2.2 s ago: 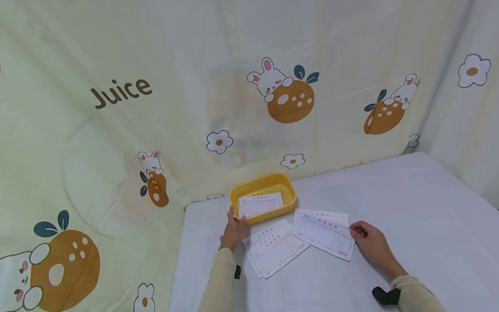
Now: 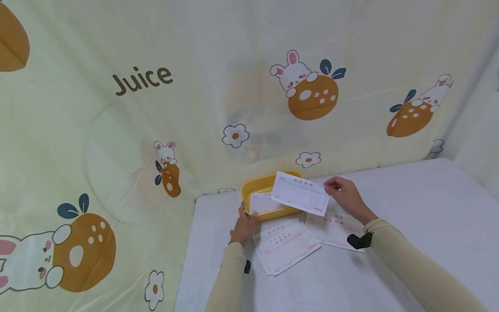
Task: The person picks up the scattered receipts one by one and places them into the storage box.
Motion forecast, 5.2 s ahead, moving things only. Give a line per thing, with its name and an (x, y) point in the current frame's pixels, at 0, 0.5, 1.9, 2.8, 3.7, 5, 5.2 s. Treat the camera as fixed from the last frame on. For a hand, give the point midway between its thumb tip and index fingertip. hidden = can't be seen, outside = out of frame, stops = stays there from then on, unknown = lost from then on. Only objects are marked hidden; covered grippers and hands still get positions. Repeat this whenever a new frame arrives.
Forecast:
white paper receipt with dark writing: (300, 193) (283, 181) (272, 181) (275, 199) stops
right hand: (331, 186) (313, 173) (296, 167) (292, 175) (291, 176) (306, 221) (306, 225)

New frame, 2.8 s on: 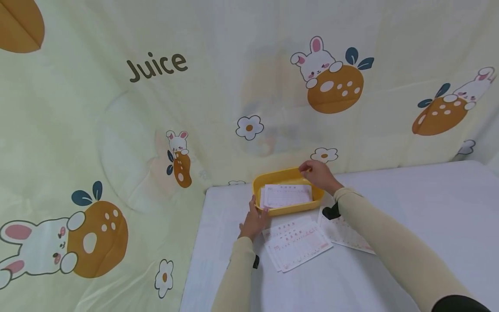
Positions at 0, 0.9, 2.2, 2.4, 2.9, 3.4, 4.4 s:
right hand: (307, 171) (306, 172) (319, 220) (318, 224) (319, 227) (319, 226) (329, 226)

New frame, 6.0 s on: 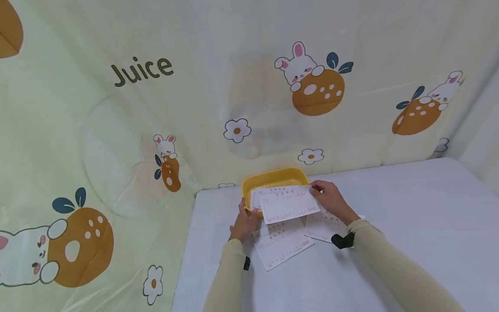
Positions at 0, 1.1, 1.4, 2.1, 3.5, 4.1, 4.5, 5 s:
white paper receipt with red writing: (289, 205) (277, 172) (277, 168) (276, 171) (276, 197) stops
right hand: (316, 187) (302, 158) (301, 155) (301, 157) (296, 172) (302, 180) (312, 188) (314, 208)

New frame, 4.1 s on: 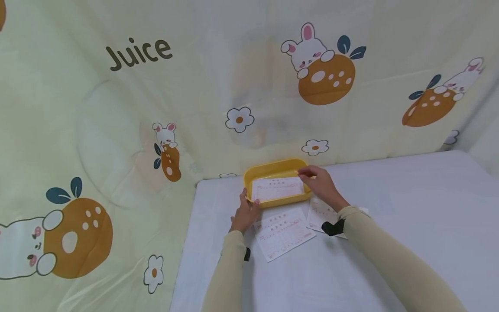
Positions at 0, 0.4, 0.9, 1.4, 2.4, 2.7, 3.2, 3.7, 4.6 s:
white paper receipt with red writing: (324, 216) (324, 216) (324, 216) (324, 216) (324, 216) (343, 224) (342, 222) (343, 226) (342, 218)
right hand: (306, 173) (316, 181) (317, 202) (336, 212) (367, 219) (368, 221) (371, 217) (376, 222) (375, 210)

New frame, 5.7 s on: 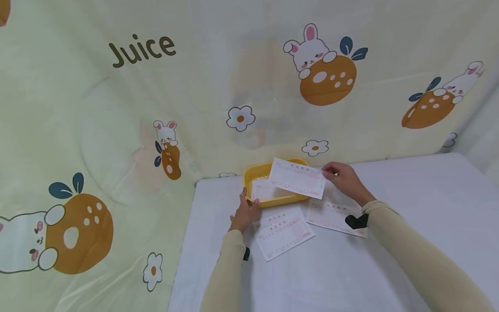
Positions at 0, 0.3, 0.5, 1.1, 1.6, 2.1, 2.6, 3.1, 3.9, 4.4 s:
white paper receipt with red writing: (298, 179) (288, 172) (280, 168) (269, 163) (272, 170) (277, 189) stops
right hand: (328, 172) (318, 167) (311, 161) (299, 157) (301, 163) (303, 165) (303, 168) (304, 172) (303, 204) (301, 217)

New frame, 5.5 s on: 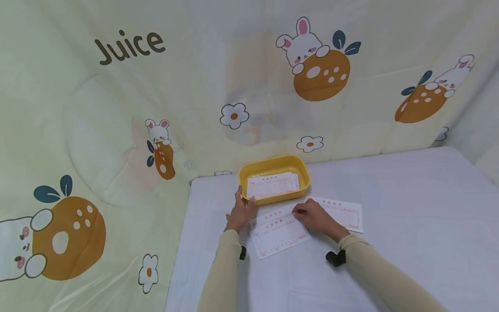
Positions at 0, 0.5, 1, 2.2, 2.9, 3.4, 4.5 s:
white paper receipt with red writing: (281, 235) (285, 232) (296, 217) (277, 163) (275, 169) (272, 186) (272, 186)
right hand: (301, 213) (307, 211) (320, 198) (303, 151) (300, 157) (299, 160) (344, 187)

